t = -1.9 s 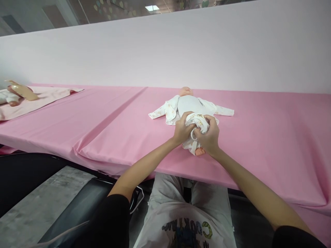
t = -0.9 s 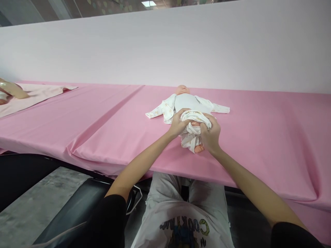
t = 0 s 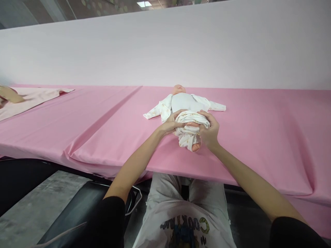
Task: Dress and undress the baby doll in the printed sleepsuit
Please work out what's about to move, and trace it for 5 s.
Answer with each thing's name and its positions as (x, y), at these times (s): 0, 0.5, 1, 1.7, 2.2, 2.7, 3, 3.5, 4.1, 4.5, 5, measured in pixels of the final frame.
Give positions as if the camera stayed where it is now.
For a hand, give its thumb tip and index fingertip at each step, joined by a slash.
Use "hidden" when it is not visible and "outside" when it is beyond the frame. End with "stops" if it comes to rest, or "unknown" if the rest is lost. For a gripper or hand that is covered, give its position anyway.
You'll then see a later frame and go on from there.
baby doll: (184, 105) (183, 105) (182, 104) (183, 109) (183, 109) (183, 109) (183, 109) (183, 109) (183, 109) (185, 111) (184, 112)
white printed baby pants: (190, 127) (189, 125) (191, 125) (192, 128) (194, 128) (195, 132) (196, 134) (198, 133) (198, 132) (193, 128) (186, 129)
left hand: (188, 126)/(189, 111) (189, 123)/(190, 111) (190, 125)/(192, 110) (188, 122)/(185, 121) (184, 116)/(186, 115) (188, 123)/(190, 116) (190, 126)/(194, 118) (185, 122)/(181, 125) (180, 119)/(179, 120) (177, 113)/(176, 113) (172, 110)/(171, 111)
right hand: (202, 126)/(198, 114) (200, 123)/(197, 114) (203, 125)/(202, 114) (210, 112)/(203, 112) (204, 117)/(204, 121) (195, 120)/(196, 122) (193, 126)/(198, 121) (203, 121)/(205, 117) (209, 124)/(212, 127) (203, 119)/(205, 120) (198, 120)/(203, 123)

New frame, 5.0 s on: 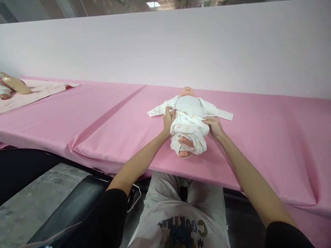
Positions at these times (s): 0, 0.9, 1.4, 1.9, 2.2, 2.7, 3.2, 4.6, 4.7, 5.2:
baby doll: (189, 113) (191, 114) (192, 114) (191, 115) (191, 115) (191, 115) (191, 114) (196, 116) (194, 116) (193, 115)
white printed baby pants: (189, 130) (194, 136) (196, 134) (196, 133) (196, 135) (195, 136) (195, 132) (203, 131) (202, 131) (199, 130)
left hand: (176, 110)/(175, 111) (180, 119)/(176, 120) (179, 113)/(174, 116) (183, 116)/(179, 118) (180, 122)/(177, 122) (179, 117)/(178, 117) (180, 110)/(179, 112) (182, 105)/(189, 107) (181, 105)/(188, 108) (182, 105)/(177, 112)
right hand: (201, 122)/(206, 125) (203, 121)/(213, 125) (211, 119)/(209, 118) (213, 112)/(218, 120) (210, 116)/(216, 122) (206, 120)/(209, 123) (205, 112)/(207, 114) unknown

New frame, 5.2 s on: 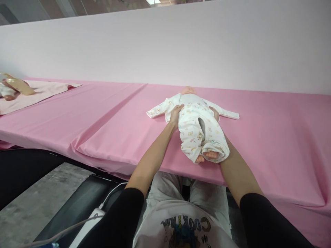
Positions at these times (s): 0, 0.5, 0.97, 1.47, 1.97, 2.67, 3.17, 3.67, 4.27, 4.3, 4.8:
white printed baby pants: (201, 129) (200, 129) (199, 131) (195, 134) (194, 136) (194, 132) (195, 132) stops
left hand: (184, 104)/(179, 111) (183, 106)/(179, 113) (180, 107)/(176, 113) (179, 106)/(175, 113) (180, 112)/(179, 112) (177, 104)/(174, 107) (179, 107)/(179, 108) unknown

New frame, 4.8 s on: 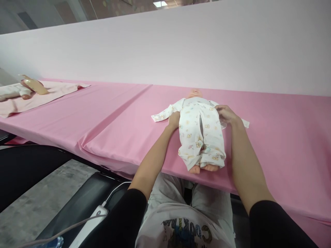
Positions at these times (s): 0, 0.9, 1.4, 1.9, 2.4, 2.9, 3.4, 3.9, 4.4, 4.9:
right hand: (214, 115)/(213, 112) (213, 121)/(216, 116) (214, 114)/(214, 113) (211, 114)/(211, 111) (209, 108)/(214, 106) (205, 107)/(207, 107) (209, 103)/(209, 105) (214, 107)/(214, 105) (220, 114)/(221, 110) (224, 109)/(224, 105)

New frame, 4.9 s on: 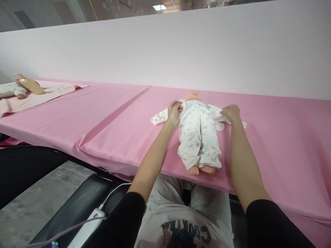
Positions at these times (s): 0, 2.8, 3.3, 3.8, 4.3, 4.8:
left hand: (180, 104)/(181, 102) (186, 100)/(186, 98) (196, 99)/(199, 99) (196, 102)/(197, 100) stops
right hand: (221, 111)/(222, 107) (201, 104)/(204, 103) unknown

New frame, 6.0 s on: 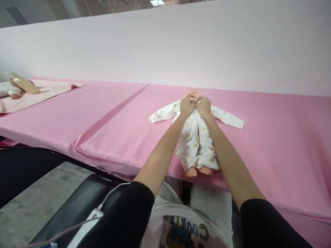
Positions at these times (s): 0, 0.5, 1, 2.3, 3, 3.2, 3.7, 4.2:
left hand: (192, 101)/(195, 98) (191, 102)/(194, 98) (190, 102)/(192, 98) (192, 101)/(193, 99) (191, 104)/(195, 99) (191, 104)/(195, 99) (188, 107)/(190, 104) (188, 107)/(192, 104)

